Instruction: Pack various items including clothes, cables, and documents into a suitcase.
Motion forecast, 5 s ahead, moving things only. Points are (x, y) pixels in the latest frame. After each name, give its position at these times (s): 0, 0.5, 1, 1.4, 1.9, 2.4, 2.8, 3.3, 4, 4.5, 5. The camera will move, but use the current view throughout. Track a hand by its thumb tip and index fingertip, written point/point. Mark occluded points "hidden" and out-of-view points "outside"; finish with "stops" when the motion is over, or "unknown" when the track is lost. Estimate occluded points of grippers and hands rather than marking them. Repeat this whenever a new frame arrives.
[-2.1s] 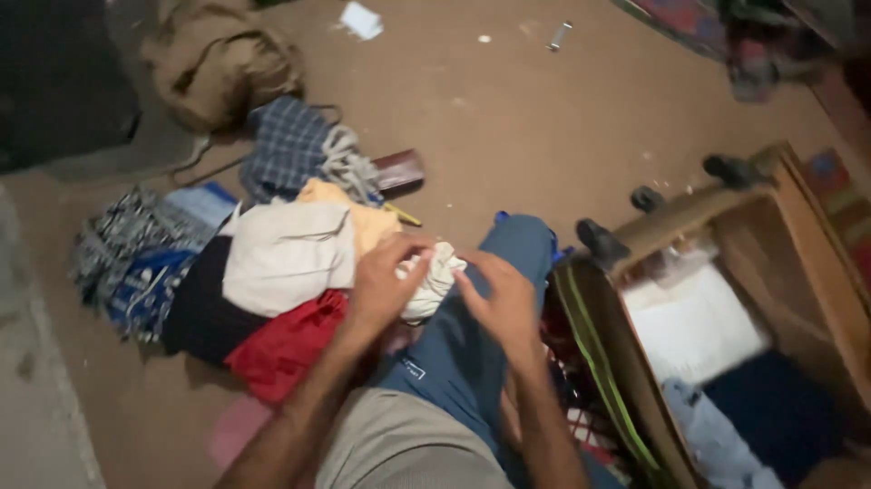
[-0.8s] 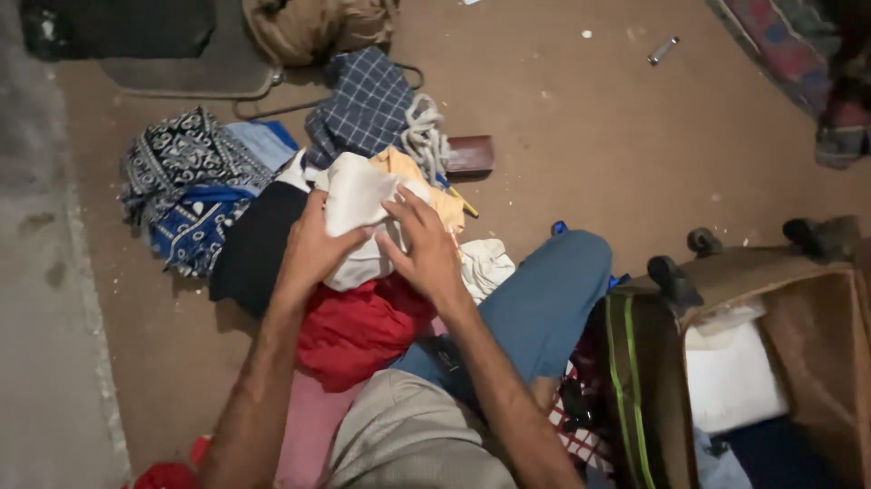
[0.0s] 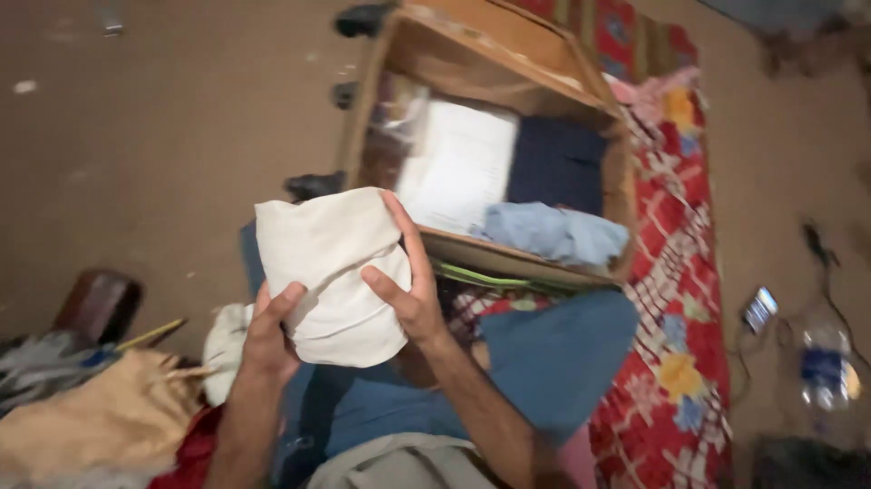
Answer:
folded off-white cloth: (335, 276) (477, 227) (574, 225) (565, 198) (436, 144) (390, 161) (386, 181) (419, 181) stops
left hand: (296, 287)/(306, 254) (440, 244)/(438, 211) (506, 263)/(527, 210) (517, 263)/(530, 187) (420, 159)/(406, 135) (399, 234)/(395, 202) (385, 249)/(381, 232) (401, 232)/(392, 208) (68, 421)/(51, 409) outside outside
right hand: (365, 273)/(387, 198) (495, 233)/(497, 172) (587, 281)/(565, 240) (580, 257)/(562, 215) (431, 186)/(454, 162) (416, 228)/(414, 207) (397, 247)/(391, 221) (425, 231)/(431, 226) (186, 343)/(183, 329) (30, 445)/(26, 428) (77, 433)/(76, 416)

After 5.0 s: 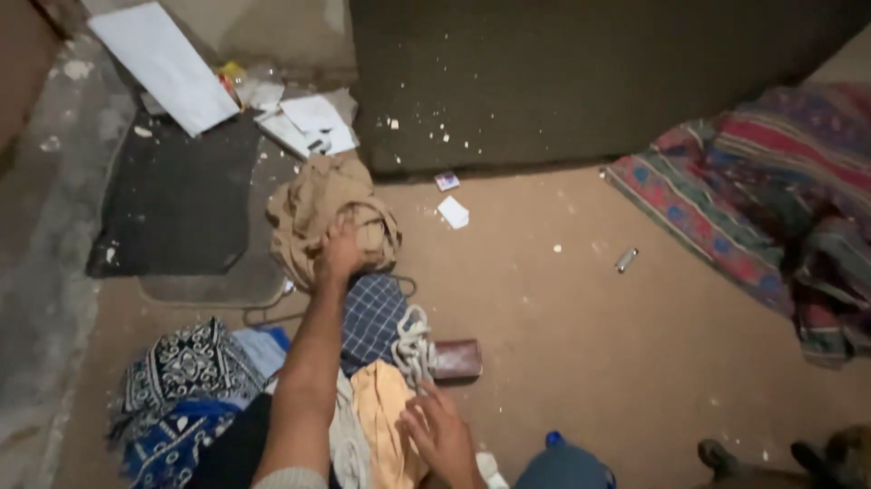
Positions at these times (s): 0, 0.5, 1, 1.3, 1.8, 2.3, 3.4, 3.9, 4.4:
large tan garment: (333, 217) (330, 228) (493, 357) (642, 488) outside outside outside outside outside
left hand: (381, 252)/(347, 201) (351, 260)/(330, 227) (450, 389)/(436, 331) outside/(578, 424) outside outside outside unknown
right hand: (407, 416)/(412, 401) (437, 418)/(442, 399) (505, 440)/(535, 400) outside outside outside outside unknown

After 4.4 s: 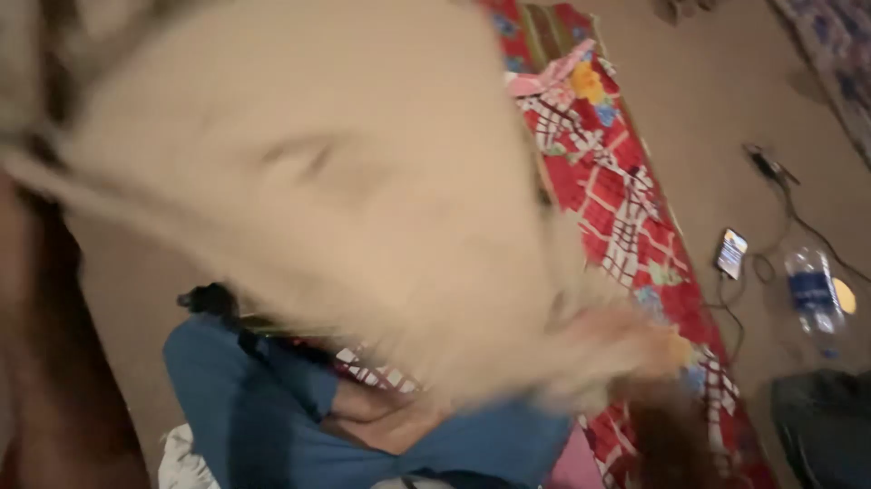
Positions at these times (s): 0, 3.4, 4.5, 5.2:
large tan garment: (333, 190) (340, 325) (334, 316) (331, 307)

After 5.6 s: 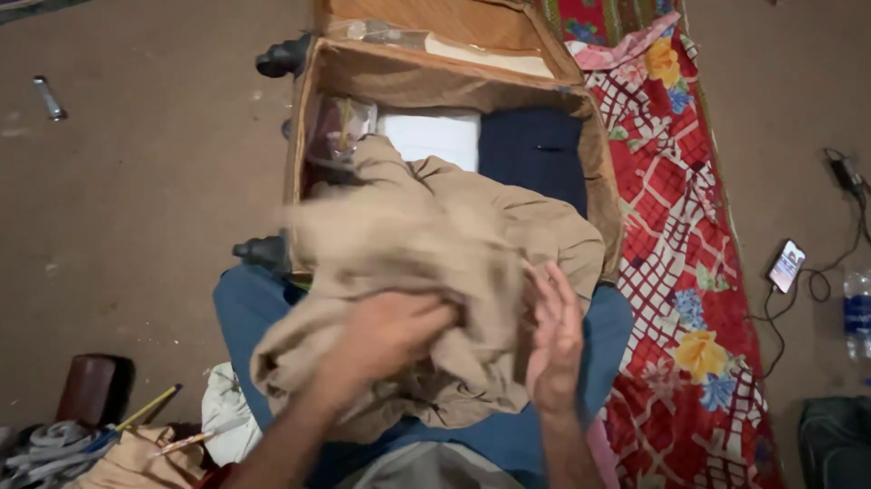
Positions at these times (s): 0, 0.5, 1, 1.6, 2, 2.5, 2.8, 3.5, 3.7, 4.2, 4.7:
large tan garment: (435, 278) (467, 283) (467, 263) (501, 248) (520, 263) (523, 274) (531, 281) (575, 247) (560, 211) (588, 101) (543, 152)
left hand: (421, 335)/(439, 316) (369, 343)/(369, 327) (402, 351)/(371, 296) (512, 390)/(521, 336) (553, 405)/(555, 343) (491, 327)/(467, 292) (527, 361)/(513, 307) (523, 291)/(528, 260) (524, 228)/(523, 191) (551, 29)/outside (523, 151)/(532, 94)
right hand: (544, 327)/(545, 277) (563, 335)/(578, 309) (427, 300)/(465, 238) (576, 210)/(576, 188) (577, 233)/(582, 189) (521, 232)/(543, 186) (527, 242)/(561, 190) (650, 211)/(611, 165) (622, 192)/(600, 157) (642, 127)/(640, 100) (565, 173)/(550, 149)

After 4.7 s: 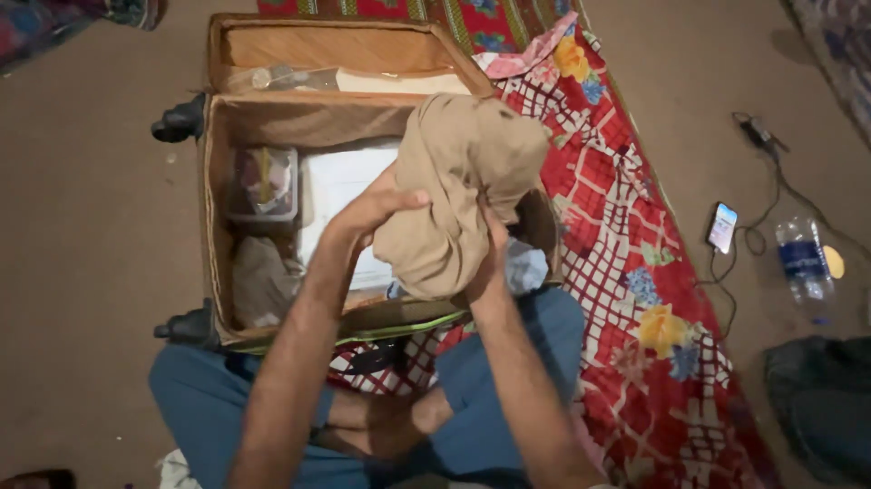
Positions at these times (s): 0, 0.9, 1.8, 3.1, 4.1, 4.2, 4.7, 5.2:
large tan garment: (456, 190) (383, 158) (349, 178) (285, 281) (305, 292) (306, 289) (316, 266) (325, 244)
left hand: (430, 200)/(433, 139) (341, 168)/(355, 150) (371, 233)/(315, 201) (325, 295)/(320, 271) (297, 316)/(293, 272) (303, 311)/(298, 273) (308, 312)/(298, 295) outside
right hand: (483, 204)/(465, 182) (481, 196)/(454, 169) (367, 203)/(367, 184) (334, 319)/(306, 251) (328, 349)/(346, 333) (326, 351)/(342, 345) (346, 342)/(359, 329) outside

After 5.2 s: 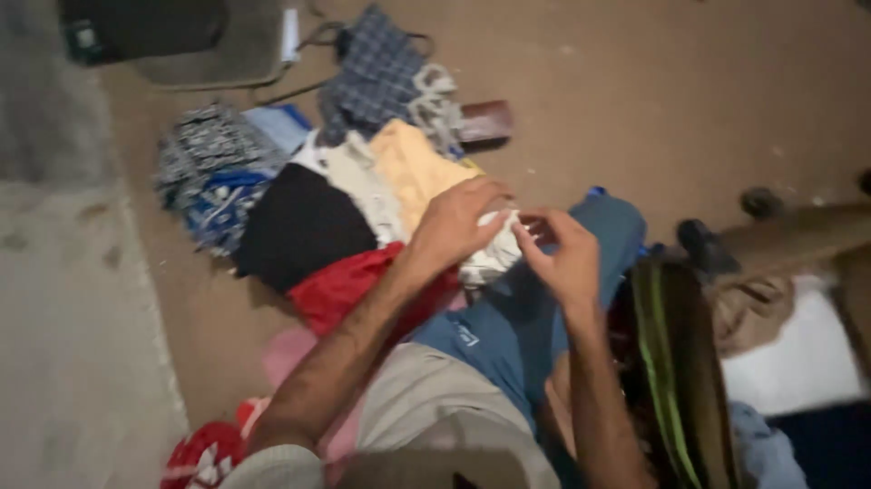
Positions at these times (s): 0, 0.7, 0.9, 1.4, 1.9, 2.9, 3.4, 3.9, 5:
black and white garment: (302, 228) (302, 228) (299, 213) (304, 207) (337, 161) (690, 312) (757, 363) (793, 387) outside
left hand: (504, 217)/(507, 195) (282, 208)/(237, 199) (290, 211)/(239, 204) (306, 237)/(262, 201) (322, 204)/(262, 133) (682, 283)/(691, 238) (740, 345)/(720, 295) (773, 416)/(770, 361) (837, 397)/outside
right hand: (515, 229)/(524, 215) (311, 277)/(305, 253) (312, 276)/(307, 253) (325, 271)/(326, 248) (412, 265)/(424, 225) (744, 417)/(771, 397) (839, 468)/(868, 452) (801, 445)/outside outside

